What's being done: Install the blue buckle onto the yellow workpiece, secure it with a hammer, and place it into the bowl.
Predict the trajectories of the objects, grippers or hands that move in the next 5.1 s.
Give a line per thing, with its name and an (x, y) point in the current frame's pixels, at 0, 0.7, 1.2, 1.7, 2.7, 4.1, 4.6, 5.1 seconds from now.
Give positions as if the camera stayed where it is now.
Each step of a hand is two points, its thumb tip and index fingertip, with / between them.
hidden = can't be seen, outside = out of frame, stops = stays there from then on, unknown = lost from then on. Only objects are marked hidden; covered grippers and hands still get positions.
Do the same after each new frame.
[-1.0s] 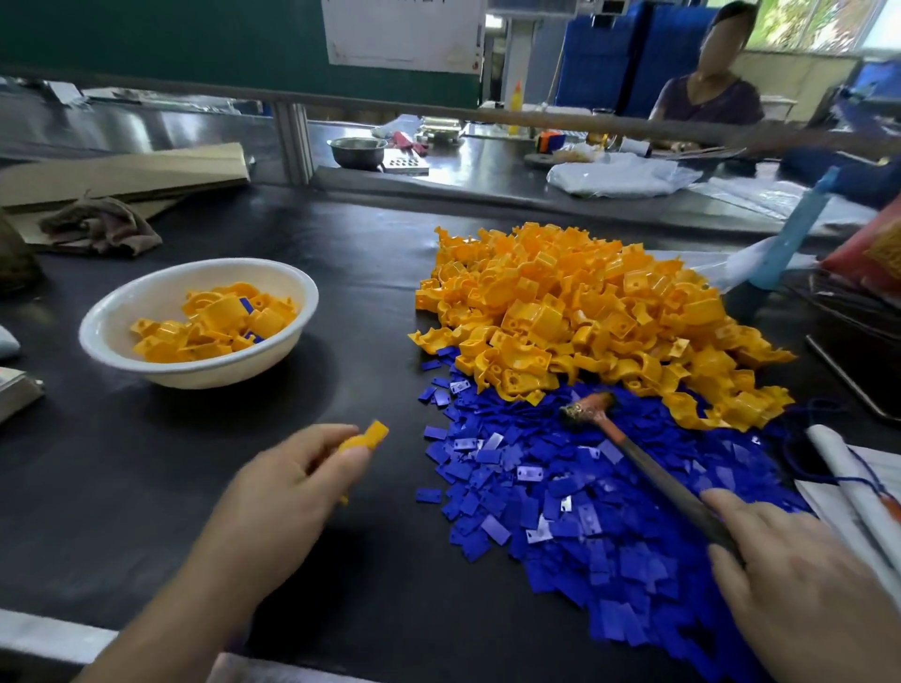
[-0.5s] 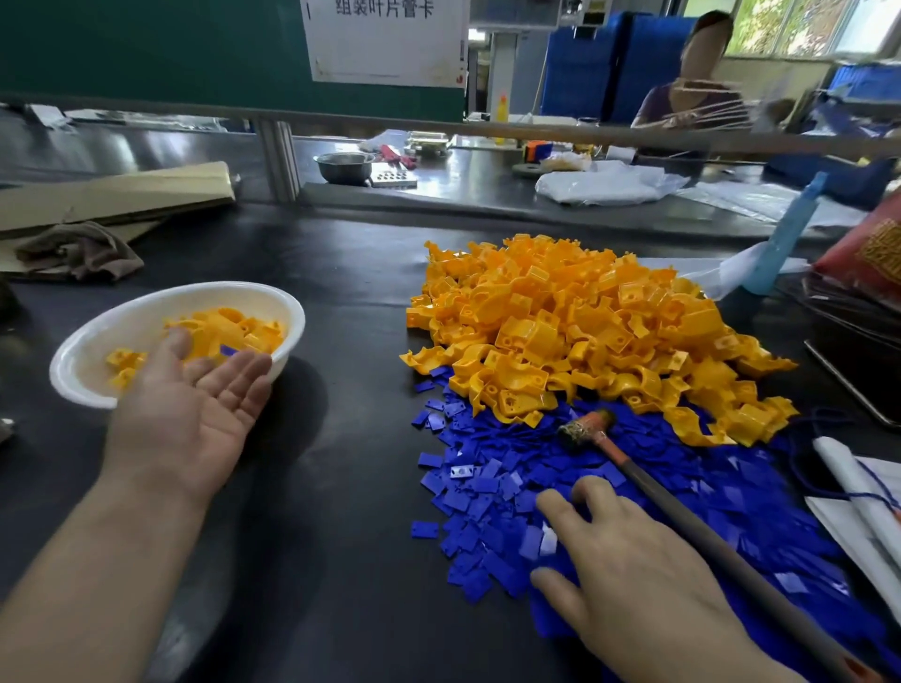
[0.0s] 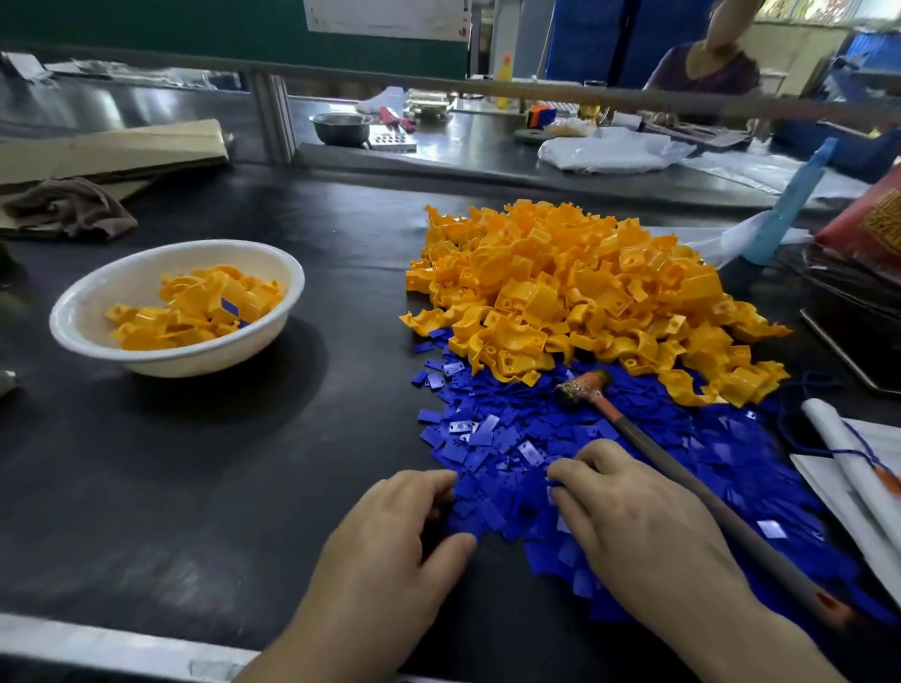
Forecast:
yellow plastic workpiece: hidden hidden (546, 342) (536, 409) (507, 517) (521, 624) (437, 577) (366, 527)
small blue buckle: hidden hidden hidden (541, 450) hidden (517, 576) (454, 544) (382, 505)
left hand: (476, 534)/(466, 468) (477, 537)/(474, 479) (473, 538)/(474, 480) (512, 465)/(481, 377) (522, 563)/(518, 531) (507, 592)/(518, 557) (430, 531)/(450, 530) (411, 548)/(355, 492)
right hand: (546, 490)/(543, 489) (567, 345)/(558, 330) (540, 375)/(521, 366) (546, 444)/(529, 445) (557, 517)/(551, 503) (512, 580)/(509, 554) (574, 574)/(555, 498) (691, 535)/(690, 494)

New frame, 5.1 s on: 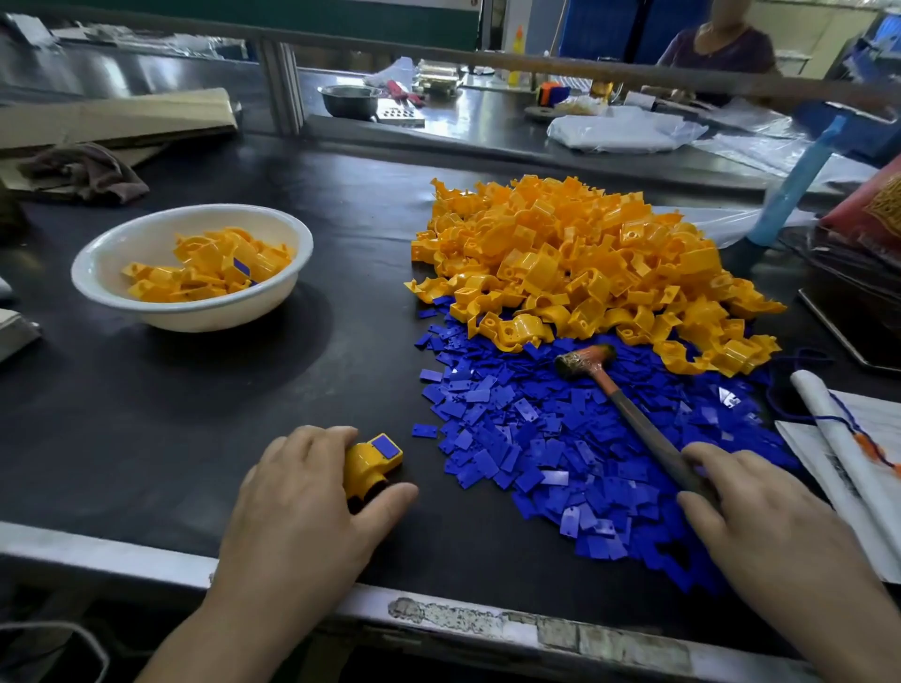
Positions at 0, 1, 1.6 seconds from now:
small hammer: (657, 442) (472, 495) (516, 461)
left hand: (411, 485)/(360, 438) (404, 472)/(369, 449) (401, 483)/(367, 456)
right hand: (672, 486)/(674, 449) (513, 542)/(496, 459) (552, 562)/(536, 497)

